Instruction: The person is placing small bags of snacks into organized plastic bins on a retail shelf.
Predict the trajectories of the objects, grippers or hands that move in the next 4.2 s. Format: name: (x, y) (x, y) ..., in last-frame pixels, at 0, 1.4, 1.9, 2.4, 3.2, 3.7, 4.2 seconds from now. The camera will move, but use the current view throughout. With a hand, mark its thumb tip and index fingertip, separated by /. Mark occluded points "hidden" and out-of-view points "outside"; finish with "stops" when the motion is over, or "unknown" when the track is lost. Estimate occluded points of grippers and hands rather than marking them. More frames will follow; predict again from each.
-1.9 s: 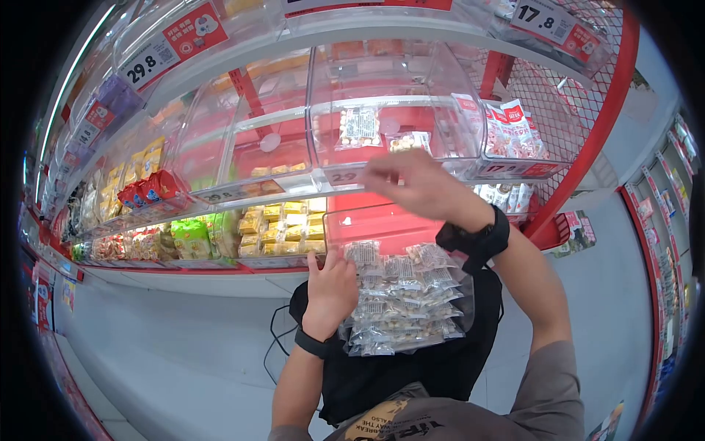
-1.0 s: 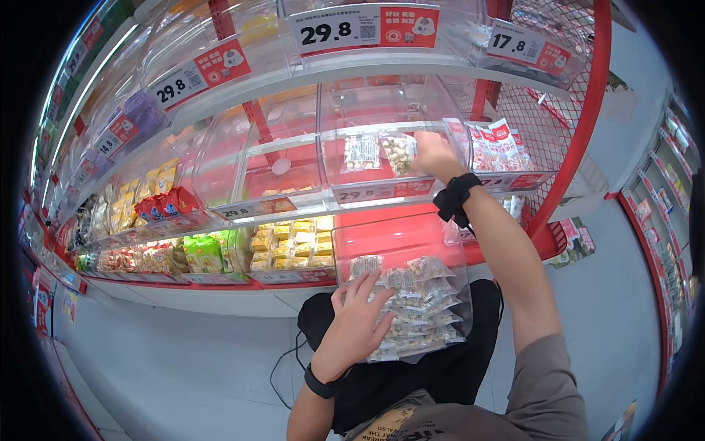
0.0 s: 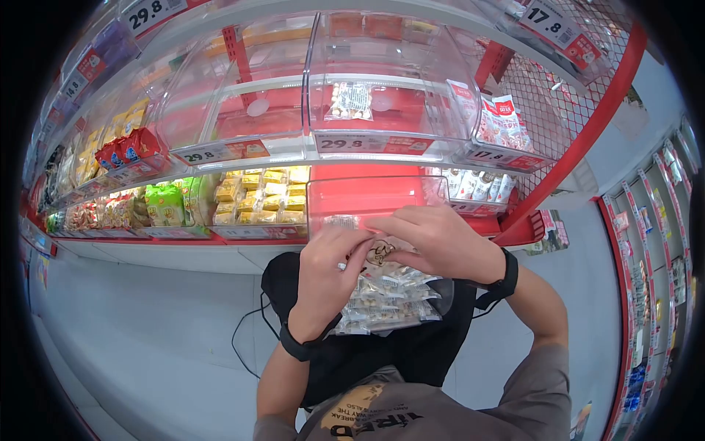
small clear bag of white round snacks: (380, 250) (406, 214) stops
small clear bag of white round snacks: (351, 101) (349, 99) (354, 90) (367, 236) (371, 221) (361, 217) (363, 223)
left hand: (367, 248)/(369, 230) (300, 265)/(308, 260) (314, 268)/(322, 262) (375, 276)/(357, 225) (335, 262)/(341, 254) (352, 222)/(350, 207) (360, 238)/(352, 232)
right hand: (398, 259)/(374, 224) (355, 139)/(353, 99) (357, 94)/(353, 85) (407, 203)/(395, 188) (391, 224)/(384, 215) (367, 231)/(363, 211) (374, 233)/(365, 211)

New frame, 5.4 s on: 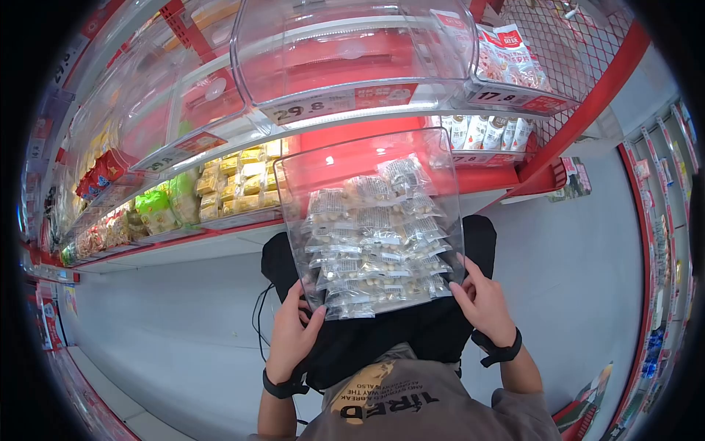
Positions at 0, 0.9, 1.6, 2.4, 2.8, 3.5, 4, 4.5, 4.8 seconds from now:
clear plastic bin of snack bags: (371, 224) (375, 198) (376, 215) stops
small clear bag of white round snacks: (403, 175) (403, 175) (392, 167) (378, 157) (376, 159) (388, 147) (388, 164) stops
left hand: (321, 310)/(306, 279) (300, 274)/(287, 241) (314, 212)/(331, 204) (308, 180)/(335, 153) (305, 185)/(324, 159) (382, 185)/(377, 150) (387, 154)/(377, 154) (332, 223)/(335, 199) (316, 225)/(321, 223)
right hand: (454, 288)/(460, 259) (456, 246)/(457, 238) (408, 187)/(406, 182) (408, 157)/(403, 148) (409, 164)/(405, 155) (450, 142)/(429, 135) (392, 147)/(390, 127) (412, 146)/(411, 143) (403, 141)/(401, 139)

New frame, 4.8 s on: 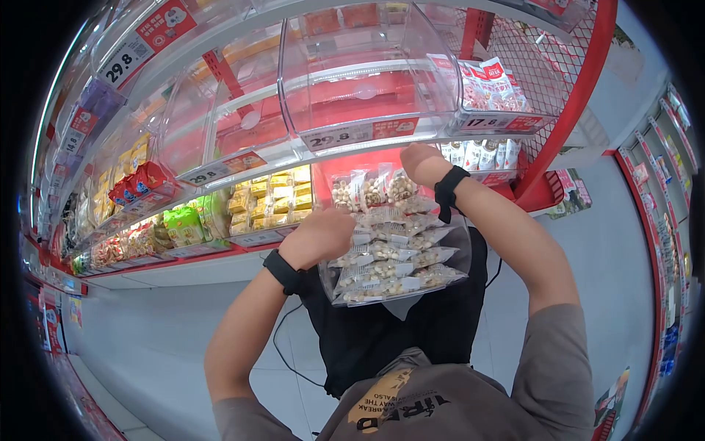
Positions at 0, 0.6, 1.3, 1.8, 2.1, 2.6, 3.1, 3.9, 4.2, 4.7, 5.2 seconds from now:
left hand: (341, 234)/(344, 234) (345, 215)/(343, 210) (337, 216)/(342, 208) (333, 239)/(342, 235) (333, 225)/(334, 219) (332, 227)/(333, 218) (360, 225)/(379, 213) (361, 227)/(366, 219) (345, 267)/(344, 267) (342, 237)/(339, 233) (333, 237)/(338, 233)
right hand: (410, 166)/(408, 165) (397, 180)/(395, 173) (409, 181)/(400, 172) (391, 216)/(386, 217) (394, 216)/(390, 214) (393, 210)/(389, 212) (409, 209)/(401, 207) (431, 203)/(428, 201) (438, 235)/(436, 233) (435, 222)/(436, 219) (409, 238)/(408, 239)

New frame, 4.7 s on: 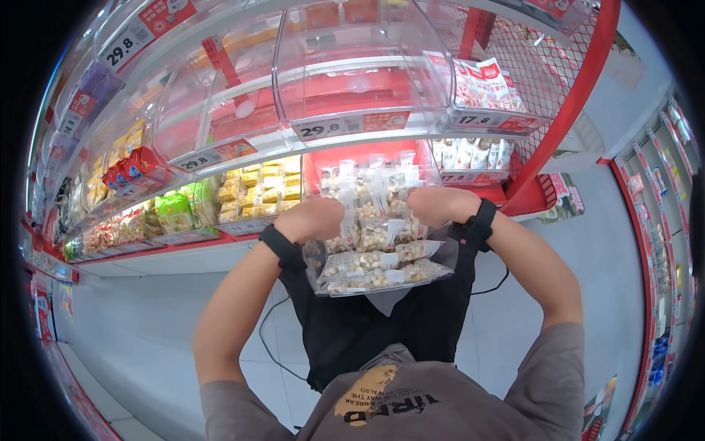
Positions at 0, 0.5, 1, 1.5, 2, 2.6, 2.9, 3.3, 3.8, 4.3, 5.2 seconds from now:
left hand: (329, 228)/(326, 224) (320, 228)/(325, 224) (336, 265)/(331, 261) (330, 226)/(323, 228) (350, 263)/(348, 251) (335, 289)/(338, 283) (327, 249)/(328, 248) (333, 247)/(335, 246) (361, 289)/(371, 276) (382, 291)/(388, 264) (384, 295)/(377, 241)
right hand: (424, 217)/(424, 215) (396, 232)/(395, 234) (390, 228)/(389, 225) (401, 241)/(400, 241) (437, 237)/(432, 233) (397, 280)/(399, 270) (400, 247)/(401, 242) (394, 250)/(401, 244) (427, 242)/(420, 239) (429, 240)/(427, 235) (406, 266)/(403, 237)

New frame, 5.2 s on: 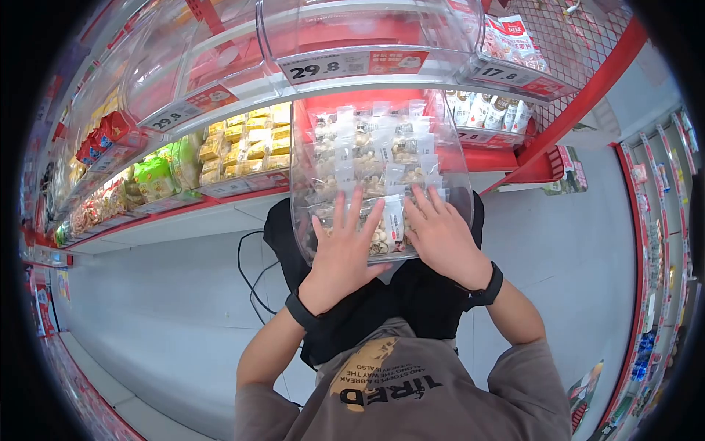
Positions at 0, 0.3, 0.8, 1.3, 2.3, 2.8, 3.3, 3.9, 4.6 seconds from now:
left hand: (386, 266)/(380, 204) (379, 267)/(365, 203) (378, 263)/(365, 202) (382, 260)/(361, 196) (380, 263)/(356, 196) (383, 263)/(356, 196) (383, 264)/(357, 198) (384, 265)/(354, 196) (384, 263)/(359, 194)
right hand: (413, 234)/(411, 200) (395, 237)/(397, 198) (378, 231)/(380, 195) (377, 210)/(376, 177) (333, 157)/(325, 128) (336, 156)/(332, 125) (341, 179)/(328, 148) (377, 155)/(372, 126) (381, 193)/(375, 157)

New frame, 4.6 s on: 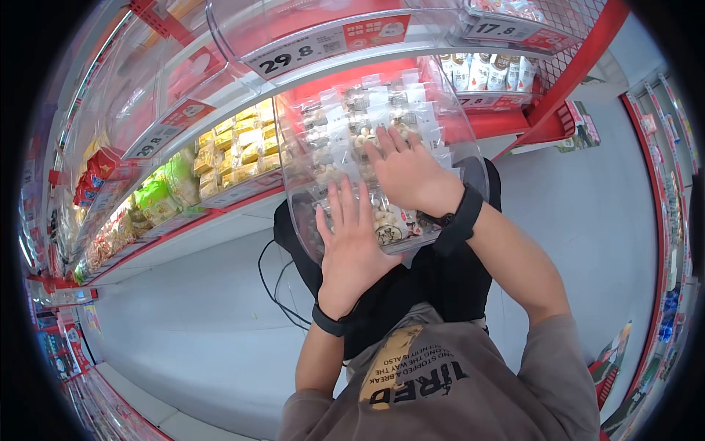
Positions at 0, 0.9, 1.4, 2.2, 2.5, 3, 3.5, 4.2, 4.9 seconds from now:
clear plastic bin of snack bags: (374, 160) (374, 160) (374, 160) (379, 153) (370, 125) (363, 109) (365, 109) (360, 99) (362, 106)
left hand: (400, 251)/(362, 183) (398, 258)/(391, 196) (395, 259)/(393, 196) (361, 261)/(363, 250) (355, 224)/(356, 211) (343, 175)/(343, 167) (345, 177)/(344, 176) (345, 153)/(338, 144) (349, 170)/(344, 140)
right hand: (386, 177)/(374, 139) (391, 116)/(394, 100) (428, 199)/(428, 160) (445, 243)/(435, 229) (435, 204)/(428, 194) (427, 155)/(427, 156) (425, 157)/(424, 158) (412, 125)/(412, 126) (416, 146)/(416, 136)

